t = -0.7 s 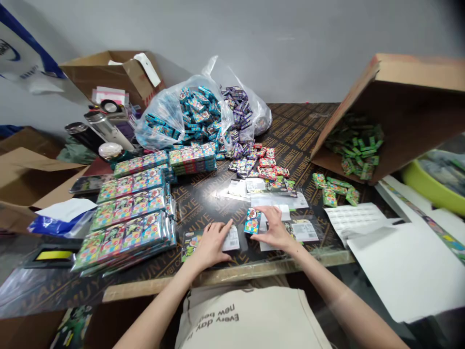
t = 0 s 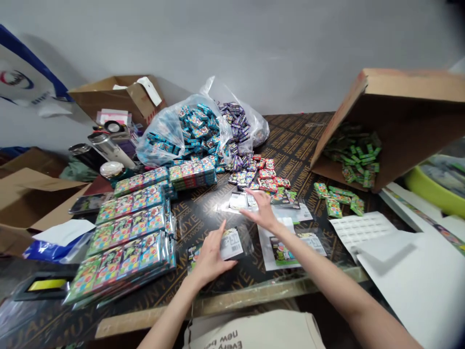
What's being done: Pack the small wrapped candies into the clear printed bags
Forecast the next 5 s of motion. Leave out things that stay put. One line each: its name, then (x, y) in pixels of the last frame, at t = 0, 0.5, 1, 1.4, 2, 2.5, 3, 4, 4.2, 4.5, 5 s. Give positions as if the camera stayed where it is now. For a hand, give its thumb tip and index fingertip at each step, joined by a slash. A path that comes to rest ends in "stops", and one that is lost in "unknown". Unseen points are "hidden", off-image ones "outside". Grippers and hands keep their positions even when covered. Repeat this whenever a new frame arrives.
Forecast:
clear printed bag: (217, 248) (209, 252) (213, 255) (220, 255) (216, 257) (207, 262) (215, 257) (210, 258) (210, 258) (215, 252) (226, 249)
purple wrapped candy: hidden (232, 206) (253, 234) (249, 249) hidden hidden hidden hidden hidden hidden hidden
red wrapped candy: hidden hidden hidden hidden (269, 181) (245, 245) (252, 238) hidden hidden hidden hidden
green wrapped candy: (333, 207) (333, 207) (333, 207) (333, 207) (333, 207) (333, 207) (333, 207) (278, 213) (251, 243) (255, 241) (242, 234)
left hand: (233, 262)/(227, 222) (225, 231)/(224, 223) (237, 259)/(233, 231) (233, 268)/(230, 229) (234, 263)/(231, 230) (245, 240)/(248, 243) (232, 266)/(225, 227) (252, 235)/(246, 224) (253, 237)/(256, 244) (239, 260)/(235, 232) (233, 261)/(224, 222)
right hand: (241, 212)/(244, 192) (235, 196)/(229, 192) (252, 250)/(250, 220) (250, 269)/(245, 228) (272, 187)/(267, 178) (252, 264)/(248, 223) (256, 255)/(254, 225) (282, 226)/(291, 203) (254, 268)/(256, 224) (257, 261)/(253, 226) (248, 252)/(251, 214)

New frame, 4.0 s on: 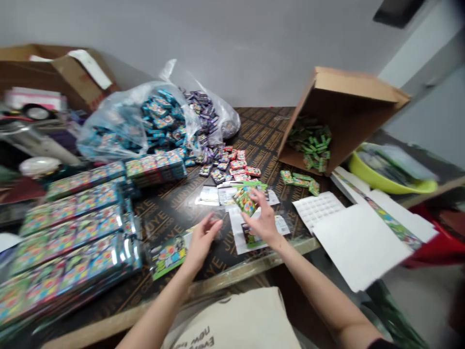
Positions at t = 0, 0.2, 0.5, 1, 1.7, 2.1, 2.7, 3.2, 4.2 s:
clear printed bag: (177, 251) (177, 251) (181, 247) (191, 241) (205, 252) (206, 254) (212, 250) (212, 250) (205, 254)
green wrapped candy: (246, 201) (218, 233) (223, 230) (209, 225) hidden hidden hidden hidden hidden
left hand: (218, 224)/(214, 214) (219, 226)/(223, 232) (207, 250)/(203, 225) (201, 253)/(189, 215) (195, 222)/(194, 219) (201, 221)/(201, 218) (205, 227)/(213, 222) (204, 224)/(213, 221) (205, 228)/(205, 228)
right hand: (247, 212)/(254, 190) (220, 255)/(221, 212) (224, 248)/(220, 215) (214, 241)/(217, 204) (214, 215)/(218, 204) (215, 216)/(214, 213) (253, 202)/(252, 201) (256, 205)/(252, 205) (202, 223)/(201, 207)

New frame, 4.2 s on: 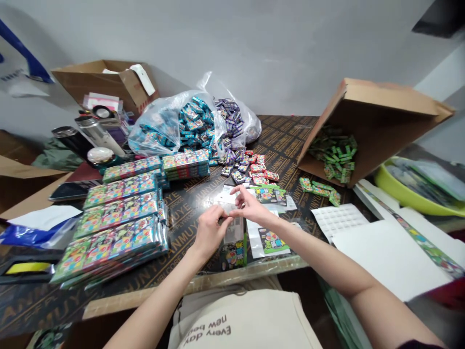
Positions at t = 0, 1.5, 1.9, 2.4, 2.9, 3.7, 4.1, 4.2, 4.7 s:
clear printed bag: (233, 240) (225, 243) (223, 244) (224, 244) (225, 242) (191, 186) stops
clear printed bag: (266, 195) (266, 195) (266, 195) (266, 195) (266, 195) (258, 190) (236, 206) (234, 207) (231, 245)
left hand: (232, 218)/(231, 219) (224, 222)/(229, 216) (224, 221)/(227, 215) (225, 225)/(224, 222) (226, 224)/(219, 213) (210, 193)/(209, 180) (226, 195)/(242, 192) (223, 201)/(242, 200) (210, 221)/(242, 231)
right hand: (230, 214)/(229, 199) (232, 204)/(235, 206) (235, 213)/(241, 200) (225, 212)/(231, 210) (222, 214)/(225, 208) (267, 186)/(269, 184) (247, 203)/(251, 204) (241, 211)/(249, 208) (250, 208)/(250, 197)

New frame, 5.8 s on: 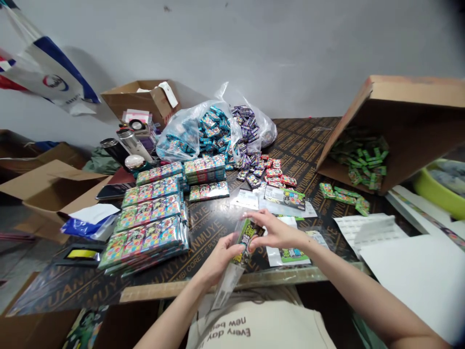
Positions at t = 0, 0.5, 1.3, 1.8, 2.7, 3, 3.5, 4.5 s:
clear printed bag: (238, 257) (243, 246) (257, 237) (253, 240) (255, 246) (239, 233) (234, 238) (228, 234)
left hand: (245, 247)/(251, 233) (238, 229)/(236, 244) (246, 229)/(244, 217) (239, 216)/(242, 217) (251, 232)/(254, 233) (223, 216)/(222, 214) (232, 227)/(233, 225) (230, 216)/(233, 218)
right hand: (250, 246)/(243, 220) (247, 226)/(244, 222) (266, 204)/(258, 207) (257, 213)/(256, 210) (264, 229)/(259, 223) (255, 241)/(252, 220) (217, 142)/(211, 139) (238, 170)/(236, 169)

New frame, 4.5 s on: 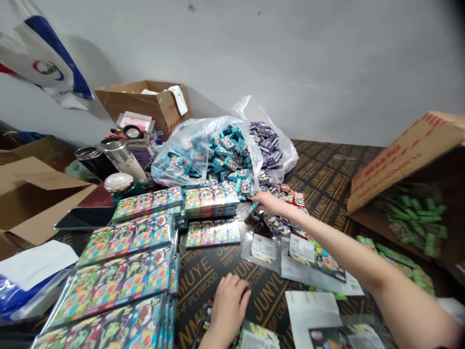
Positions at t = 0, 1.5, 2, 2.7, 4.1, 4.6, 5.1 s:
clear printed bag: (243, 333) outside outside outside (229, 342) outside outside
handful of blue wrapped candies: (248, 208) (277, 235) stops
purple wrapped candy: hidden hidden hidden hidden (260, 220) (262, 323) (291, 334)
left hand: (247, 290)/(250, 293) outside/(292, 332) outside outside/(277, 322) outside/(276, 323) (257, 346)/(253, 327) outside/(273, 319)
right hand: (258, 208)/(255, 206) outside/(304, 312) outside/(316, 334) outside/(316, 338) (256, 227)/(259, 201) unknown

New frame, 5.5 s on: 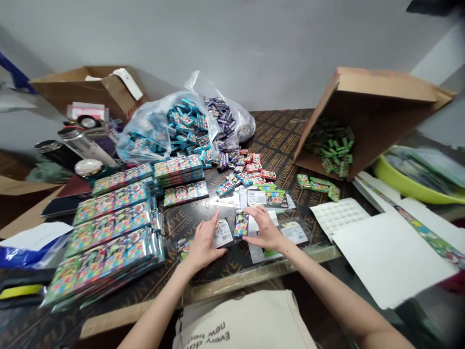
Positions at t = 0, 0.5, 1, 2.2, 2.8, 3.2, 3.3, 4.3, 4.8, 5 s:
clear printed bag: (207, 239) (208, 237) (201, 245) (191, 255) (191, 255) (204, 245) (203, 244) (206, 241) (196, 253) (202, 247)
red wrapped candy: hidden hidden (265, 171) (228, 221) (229, 235) (239, 224) (237, 227) hidden hidden hidden
green wrapped candy: (304, 181) (304, 181) (304, 181) (304, 181) (304, 181) (304, 181) (304, 181) (298, 178) (232, 229) (237, 224)
left hand: (224, 248)/(219, 213) (225, 242)/(217, 207) (223, 248)/(224, 223) (228, 227)/(233, 227) (228, 234)/(232, 231) (220, 256)/(217, 219) (220, 254)/(216, 218) (223, 239)/(219, 219) (236, 231)/(237, 237) (227, 243)/(224, 227)
right hand: (246, 238)/(243, 213) (242, 218)/(238, 201) (266, 175)/(267, 169) (239, 238)/(239, 200) (236, 253)/(229, 216) (241, 240)/(238, 215) (240, 243)/(237, 215) (298, 183)/(296, 177) (238, 242)/(235, 206) (239, 240)/(235, 211)

